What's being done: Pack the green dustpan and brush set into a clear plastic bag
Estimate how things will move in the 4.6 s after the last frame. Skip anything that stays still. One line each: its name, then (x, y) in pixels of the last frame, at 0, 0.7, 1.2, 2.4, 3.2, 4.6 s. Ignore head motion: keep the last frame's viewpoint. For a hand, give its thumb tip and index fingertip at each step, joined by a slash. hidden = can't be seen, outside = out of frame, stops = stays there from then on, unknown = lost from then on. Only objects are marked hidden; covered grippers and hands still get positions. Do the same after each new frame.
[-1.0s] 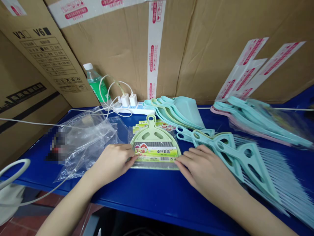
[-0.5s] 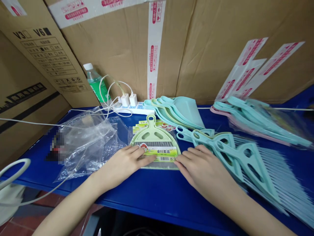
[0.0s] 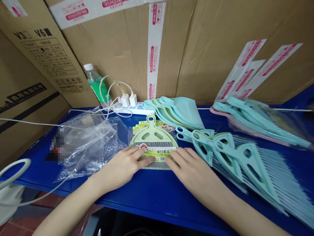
left hand: (140, 160)/(153, 160) (139, 163)/(152, 160) (139, 162)/(153, 158) (137, 164)/(150, 161) (137, 164)/(150, 161) (132, 156)/(132, 166)
right hand: (174, 158)/(168, 162) (166, 168)/(155, 158) (167, 167)/(156, 157) (168, 166)/(159, 159) (170, 165)/(162, 162) (176, 158)/(178, 168)

